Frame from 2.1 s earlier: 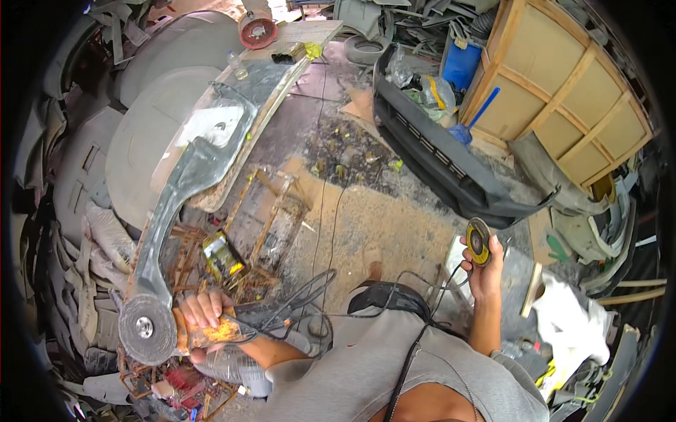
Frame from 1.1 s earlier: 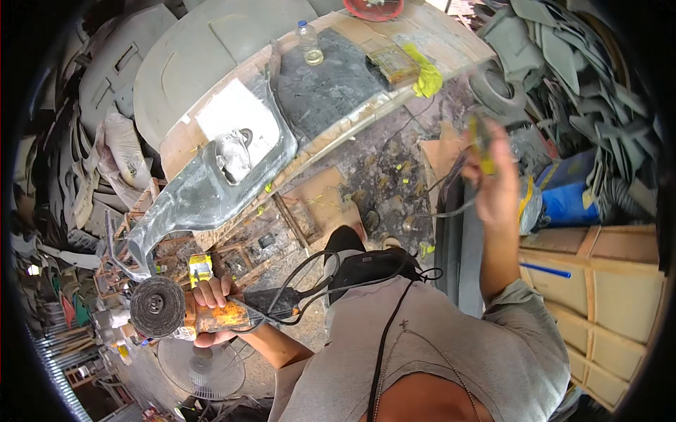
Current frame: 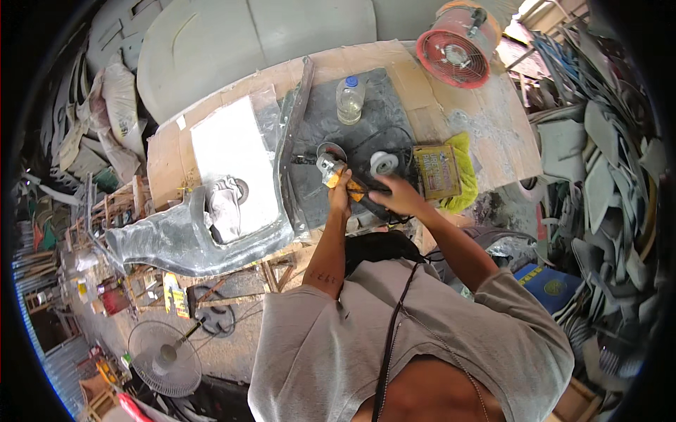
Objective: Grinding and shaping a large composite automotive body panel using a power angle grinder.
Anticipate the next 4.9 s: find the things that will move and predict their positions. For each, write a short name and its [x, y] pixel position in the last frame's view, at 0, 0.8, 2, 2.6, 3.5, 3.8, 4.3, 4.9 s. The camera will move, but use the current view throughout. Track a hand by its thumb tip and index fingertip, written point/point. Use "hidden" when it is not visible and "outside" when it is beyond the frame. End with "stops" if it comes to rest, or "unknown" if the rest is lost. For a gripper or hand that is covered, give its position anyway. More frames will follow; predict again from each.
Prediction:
orange corded angle grinder: [346, 183] [346, 180] [345, 182] [355, 181] [344, 198] [359, 196] [358, 187] [355, 185]
dark worn cutting disc: [331, 154] [327, 157] [321, 163] [332, 156] [322, 167] [338, 166] hidden hidden
small metal lock nut: hidden hidden hidden hidden [325, 165] [342, 164] hidden hidden
left hand: [350, 172]/[350, 167] [429, 283]/[431, 261] [172, 416]/[168, 415] [339, 218]/[326, 214] [346, 193]/[322, 181] [363, 185]/[334, 182] [365, 178]/[337, 170] [362, 177]/[334, 167]
right hand: [375, 196]/[382, 175] [387, 255]/[390, 249] [357, 184]/[360, 164] [356, 199]/[359, 180] [344, 213]/[351, 192] [357, 213]/[370, 195] [328, 144]/[342, 146] [331, 146]/[348, 138]

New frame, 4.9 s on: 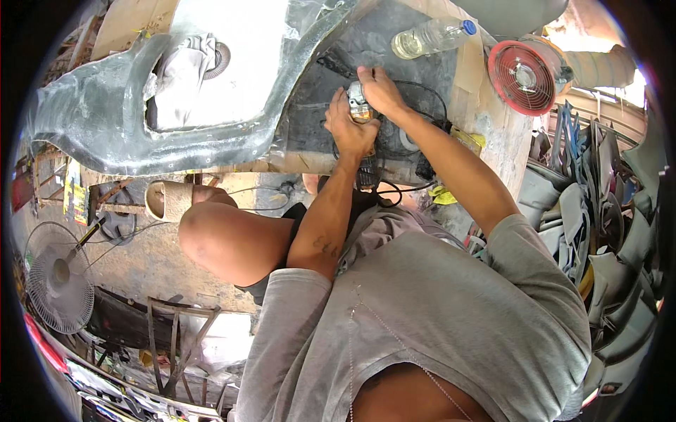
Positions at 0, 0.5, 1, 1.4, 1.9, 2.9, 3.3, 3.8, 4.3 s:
orange corded angle grinder: [363, 124] [366, 125] [360, 132] [358, 142] [356, 140] [352, 142] stops
right hand: [359, 67]/[373, 70] [357, 69]/[361, 73] [357, 75]/[360, 73] [355, 72]/[360, 64] [352, 93]/[348, 72] [355, 91]/[359, 77] [377, 96]/[376, 81] [373, 98]/[376, 80] [367, 91]/[376, 70]

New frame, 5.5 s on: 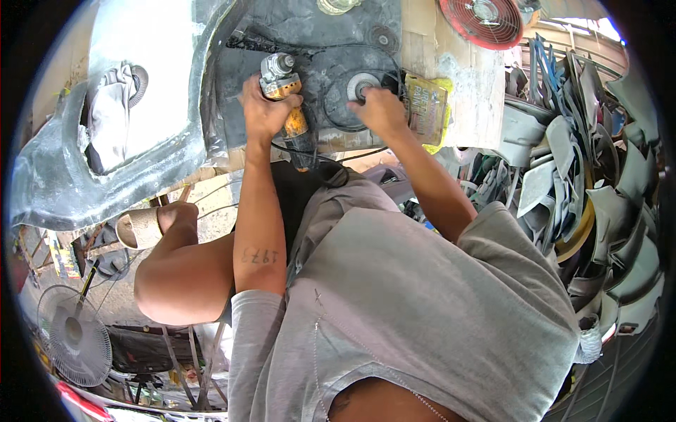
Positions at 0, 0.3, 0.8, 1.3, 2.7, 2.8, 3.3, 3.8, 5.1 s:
grey flap disc with yellow back label: [363, 88] [358, 83] [285, 57] stops
small metal lock nut: hidden hidden hidden hidden [389, 79] [374, 65] [290, 59] [283, 62] [285, 61]
left hand: [293, 97]/[278, 83] [294, 95]/[269, 74] [299, 90]/[270, 77] [296, 93]/[269, 76] [309, 86]/[269, 76] [307, 86]/[264, 77] [305, 93]/[262, 77] stops
right hand: [351, 103]/[367, 99] [354, 97]/[363, 97] [284, 86]/[291, 80] [281, 93]/[293, 82] [408, 91]/[374, 62] [392, 74]/[361, 52] [296, 68]/[289, 51] [289, 68]/[279, 54] [289, 69]/[283, 53]

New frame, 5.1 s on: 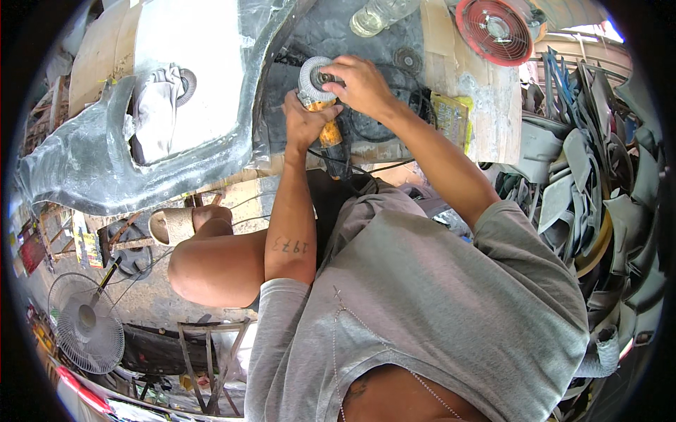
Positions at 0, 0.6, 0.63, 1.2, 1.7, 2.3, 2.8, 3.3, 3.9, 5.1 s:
right hand: [328, 85]/[322, 71] [323, 86]/[328, 72] [323, 86]/[330, 71] [337, 84]/[347, 81] [365, 257]/[364, 261] [332, 72]/[329, 65] [327, 73]/[331, 56] [328, 72]/[327, 57] [332, 78]/[327, 57] [321, 96]/[310, 84]

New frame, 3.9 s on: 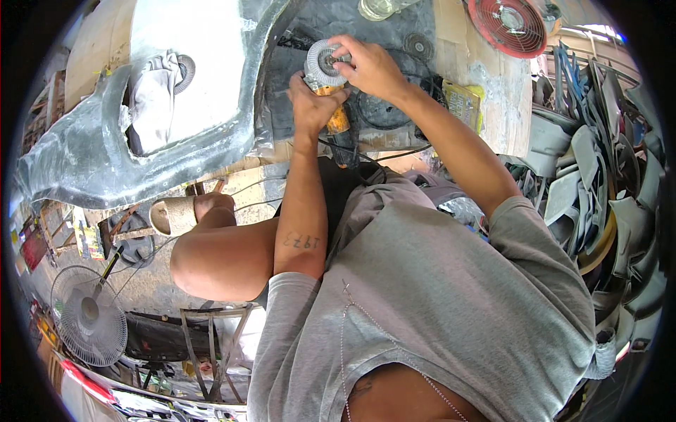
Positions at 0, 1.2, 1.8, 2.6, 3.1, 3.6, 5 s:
right hand: [338, 63]/[332, 41] [326, 82]/[314, 70] [319, 73]/[329, 68] [314, 66]/[326, 62] [312, 65]/[321, 62] [313, 71]/[319, 64] [337, 104]/[315, 88]

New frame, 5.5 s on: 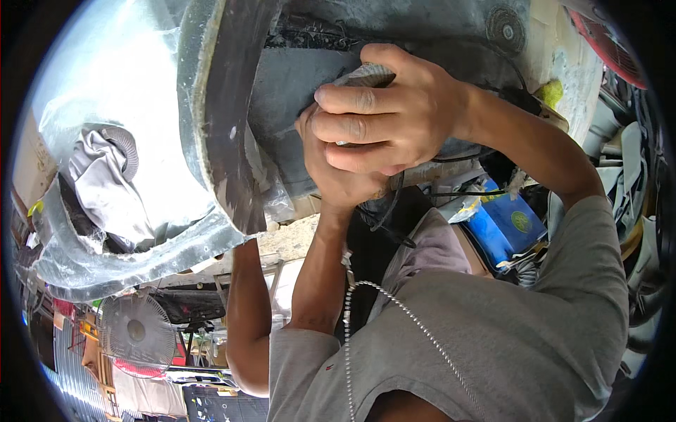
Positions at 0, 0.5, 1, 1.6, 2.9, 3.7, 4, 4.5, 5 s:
orange corded angle grinder: [370, 177] [375, 167] [358, 142] [364, 114] [380, 116] [379, 117] [384, 118] stops
grey flap disc with yellow back label: [364, 80] [355, 61] [333, 72] [287, 90] [304, 100] [305, 103] [310, 100] stops
small metal lock nut: hidden hidden [333, 70] [284, 90] [304, 98] [305, 101] [310, 98] stops
left hand: [387, 141]/[353, 107] [394, 127]/[345, 85] [373, 116]/[325, 86] [351, 206]/[340, 180] [242, 194]/[238, 206] [254, 215]/[237, 207] [259, 219]/[220, 214] [266, 217]/[214, 221] [245, 232]/[235, 230]
right hand: [360, 157]/[341, 148] [370, 143]/[346, 138] [398, 178]/[414, 138] [383, 150]/[391, 104] [399, 144]/[408, 103] [398, 146]/[408, 105] [402, 146]/[413, 104] stops

